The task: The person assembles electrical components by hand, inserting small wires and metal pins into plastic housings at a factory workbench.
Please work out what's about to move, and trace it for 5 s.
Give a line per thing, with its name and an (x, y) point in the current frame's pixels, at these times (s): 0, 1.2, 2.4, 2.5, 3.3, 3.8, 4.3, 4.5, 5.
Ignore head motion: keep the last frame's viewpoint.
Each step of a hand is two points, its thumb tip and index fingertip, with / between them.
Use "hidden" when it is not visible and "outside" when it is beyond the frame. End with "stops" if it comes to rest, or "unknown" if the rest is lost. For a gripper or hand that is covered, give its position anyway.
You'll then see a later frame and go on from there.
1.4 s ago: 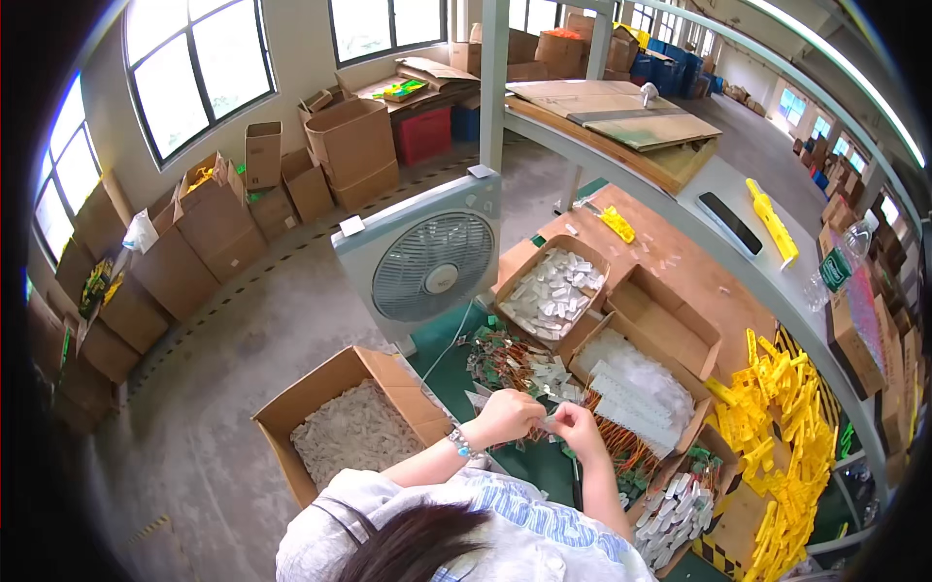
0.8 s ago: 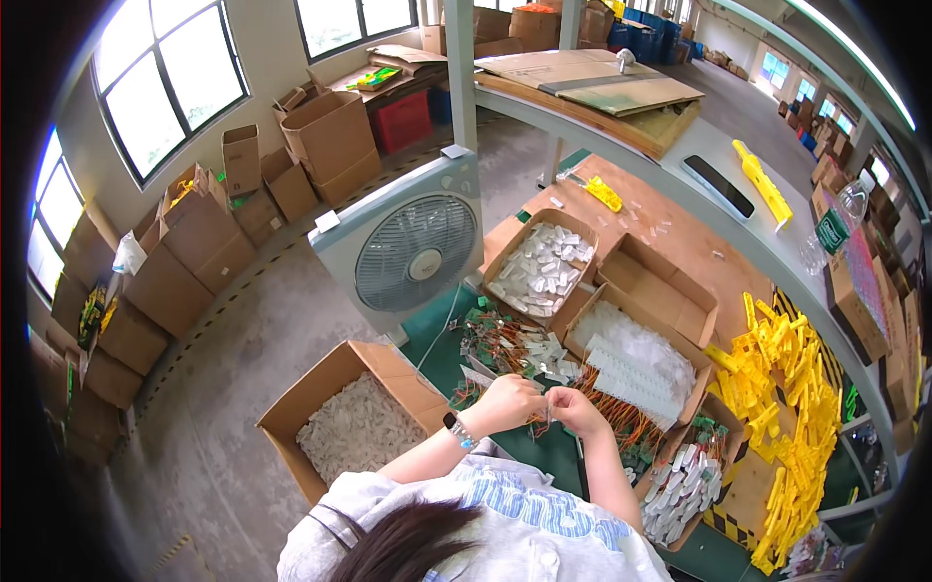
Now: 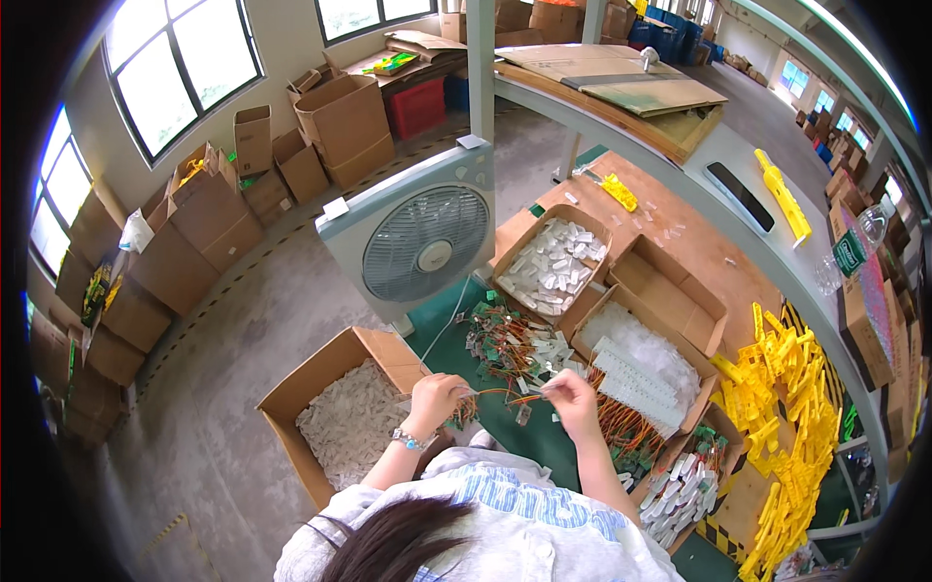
white circuit board panel with orange wires: (460, 399) (476, 401) (516, 410) (518, 412) (519, 419) (454, 392) (478, 397) (512, 408) (534, 412)
small wired circuit strip: (536, 390) (556, 365) hidden hidden hidden hidden hidden hidden hidden
small wired circuit strip: hidden hidden hidden hidden (547, 419) (577, 417) hidden hidden hidden
left hand: (462, 391)/(461, 388) (477, 391)/(479, 389) (512, 406)/(516, 398) (514, 411)/(520, 403) (516, 413)/(521, 407) (449, 383)/(446, 374) (471, 390)/(473, 378) (512, 404)/(512, 393) (538, 416)/(533, 408)
right hand: (543, 391)/(548, 391) (553, 363)/(573, 348) (530, 407)/(535, 403) (528, 411)/(534, 408) (543, 416)/(548, 418) (574, 418)/(581, 417) (542, 386)/(554, 366) (519, 407)/(523, 400) (548, 412)/(555, 410)

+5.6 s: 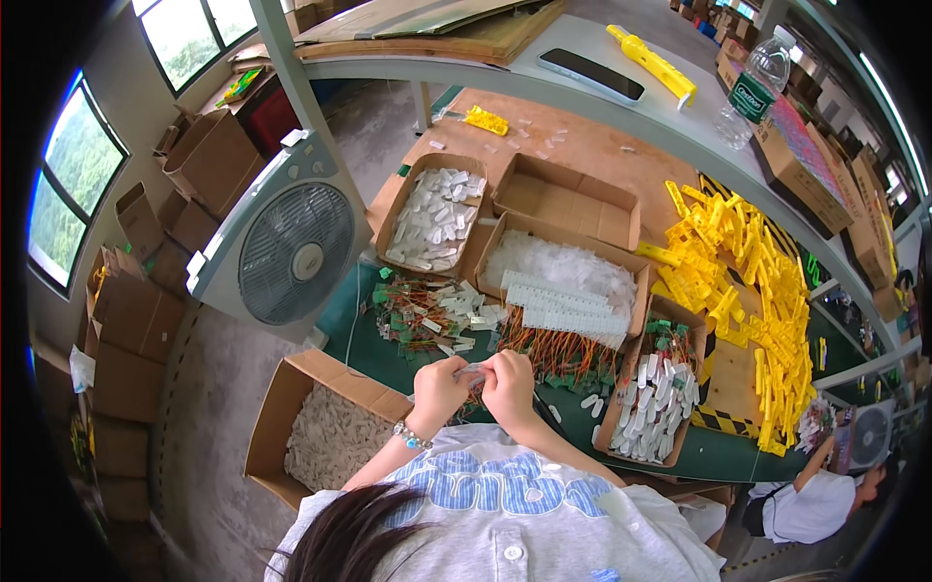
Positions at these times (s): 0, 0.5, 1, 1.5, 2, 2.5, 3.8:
white circuit board panel with orange wires: (470, 377) (478, 366) (465, 371) (385, 392) (432, 372) (473, 370) (461, 384)
small wired circuit strip: hidden hidden (526, 347) (525, 319) hidden hidden hidden
left hand: (472, 377)/(465, 371) (472, 363)/(471, 356) (460, 367)/(460, 358) (382, 390)/(376, 380) (431, 370)/(419, 353) (472, 371)/(467, 362) (451, 380)/(453, 371)
right hand: (485, 364)/(492, 366) (494, 356)/(500, 356) (527, 348)/(532, 350) (521, 319)/(523, 317) (438, 376)/(438, 361) (483, 365)/(485, 360) (471, 374)/(473, 371)

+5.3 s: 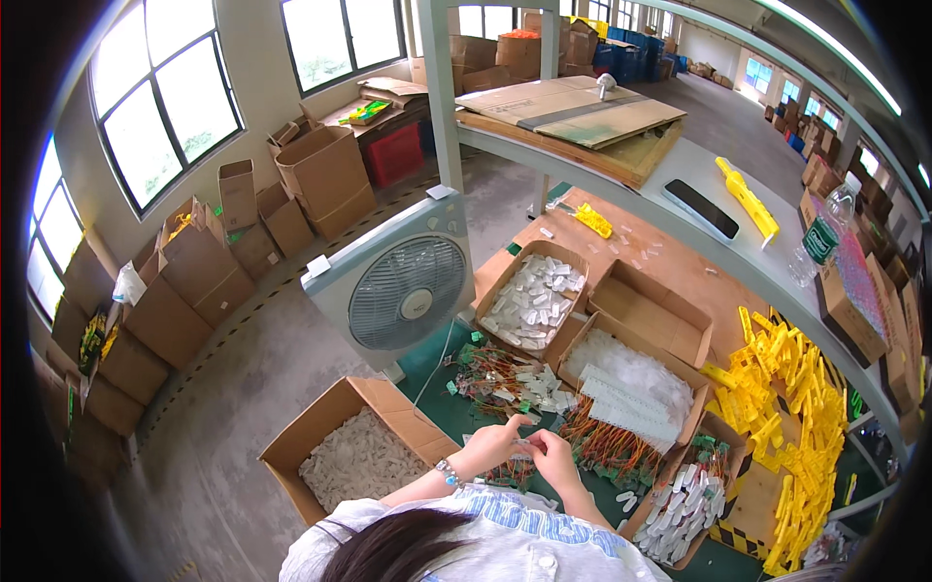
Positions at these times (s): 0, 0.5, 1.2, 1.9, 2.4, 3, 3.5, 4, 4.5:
white circuit board panel with orange wires: (518, 448) (555, 447) (573, 442) (558, 459) (551, 449) (554, 459) (566, 447) (573, 443) (566, 449)
left hand: (527, 449)/(526, 423) (562, 447)/(575, 430) (592, 445)/(611, 411) (549, 454)/(550, 449) (550, 450)/(547, 443) (546, 452)/(552, 450) (559, 446)/(561, 442) stops
right hand: (526, 447)/(529, 441) (578, 443)/(581, 441) (587, 439)/(591, 438) (566, 449)/(569, 448) (556, 446)/(564, 443) (560, 453)/(564, 450) (571, 439)/(578, 442) (579, 436)/(586, 439) (570, 441)/(581, 442)

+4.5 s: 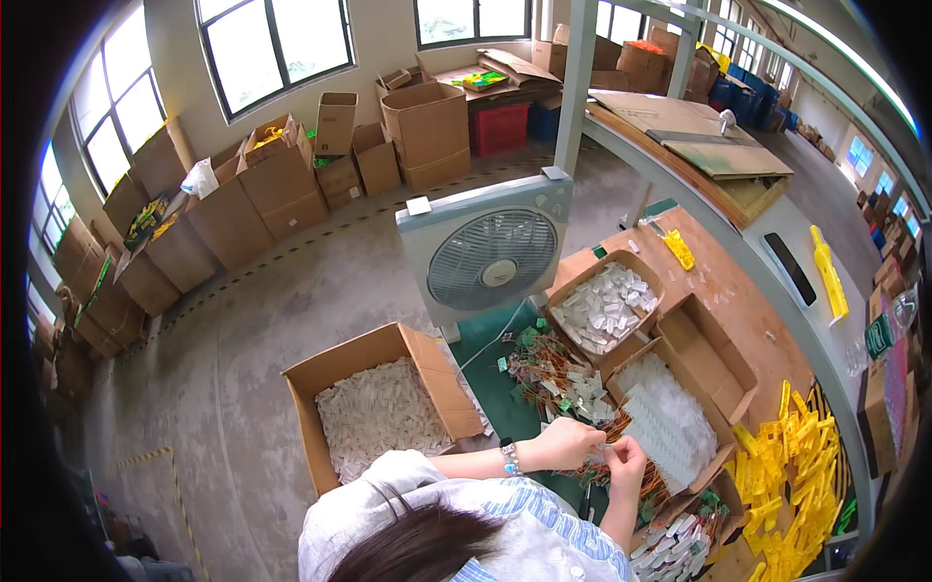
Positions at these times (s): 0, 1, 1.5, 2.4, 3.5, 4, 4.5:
white circuit board panel with orange wires: (596, 457) (488, 412) (543, 439) (576, 448) (500, 414) (544, 429) (547, 434)
left hand: (591, 454)/(591, 448) (489, 413)/(492, 406) (552, 434)/(559, 417) (574, 446)/(575, 439) (502, 407)/(503, 399) (548, 425)/(556, 406) (547, 431)/(548, 423)
right hand: (601, 450)/(610, 454) (627, 404)/(629, 403) (553, 439)/(558, 436) (591, 442)/(596, 444) (605, 382)/(605, 381) (544, 428)/(553, 427) (557, 435)/(563, 436)

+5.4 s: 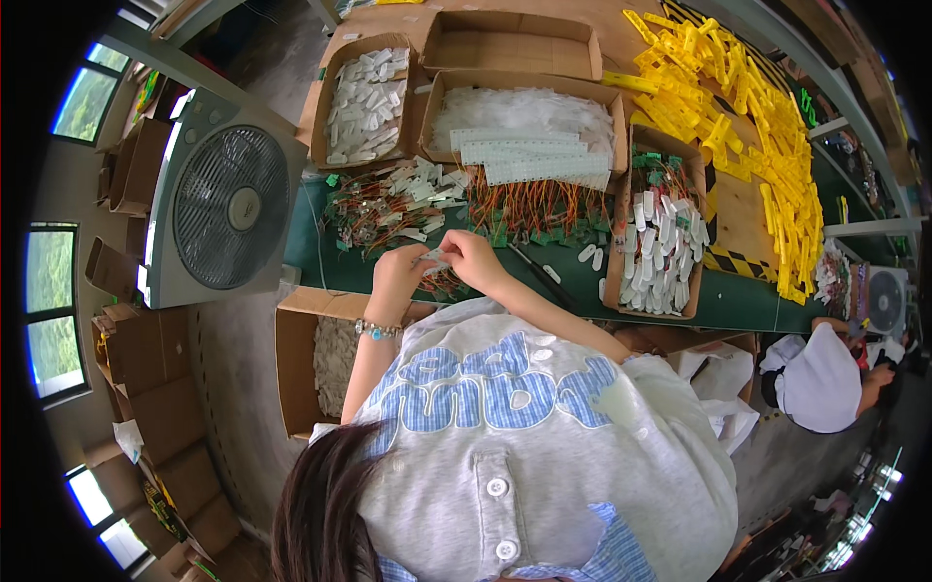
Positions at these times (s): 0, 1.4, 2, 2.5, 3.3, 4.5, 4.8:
white circuit board panel with orange wires: (434, 265) (435, 257) (374, 302) (319, 317) (390, 280) (431, 267) (436, 268)
small wired circuit strip: hidden hidden (440, 256) (396, 189) hidden hidden hidden
left hand: (432, 264)/(427, 257) (432, 259)/(426, 252) (366, 304)/(365, 302) (308, 317)/(307, 313) (387, 272)/(384, 268) (430, 262)/(426, 257) (432, 260)/(430, 255)
right hand: (441, 259)/(445, 251) (447, 250)/(450, 247) (432, 256)/(436, 253) (394, 187)/(394, 184) (543, 231)/(469, 210) (641, 247)/(647, 239) (670, 264)/(676, 260)

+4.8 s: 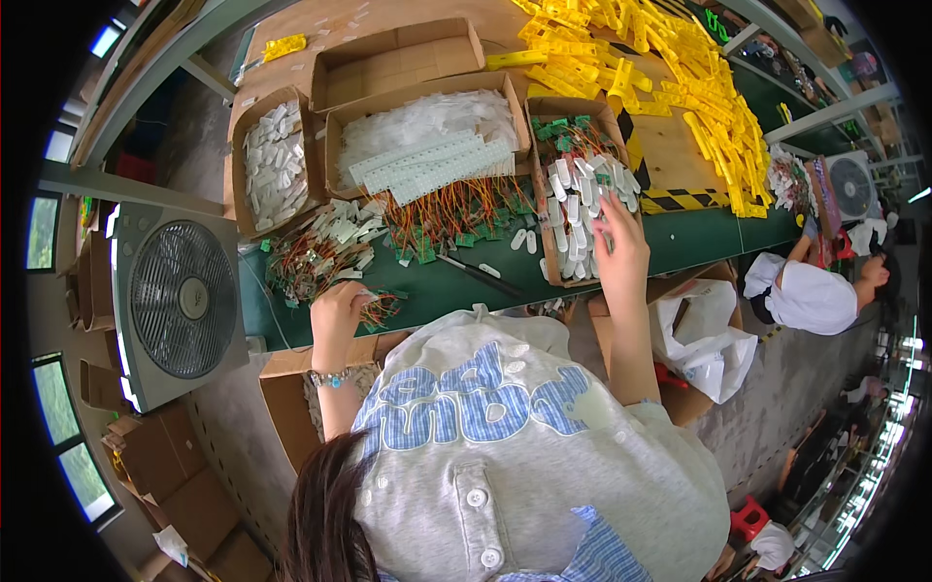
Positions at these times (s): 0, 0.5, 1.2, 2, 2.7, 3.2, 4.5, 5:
white circuit board panel with orange wires: (370, 303) (394, 291) (399, 286) (434, 260) (433, 259) (435, 261) (367, 291) (388, 290)
left hand: (363, 296)/(360, 292) (393, 287)/(383, 266) (339, 272)/(310, 248) (260, 342)/(265, 329) (230, 450)/(239, 324) (255, 378)/(256, 332) (367, 306)/(352, 299) (392, 300)/(379, 287)
right hand: (591, 226)/(597, 220) (485, 245)/(488, 226) (420, 276)/(421, 267) (456, 259)/(460, 252) (455, 258)/(461, 251) (458, 261)/(463, 255) (528, 172)/(433, 150) (403, 281)/(405, 271)

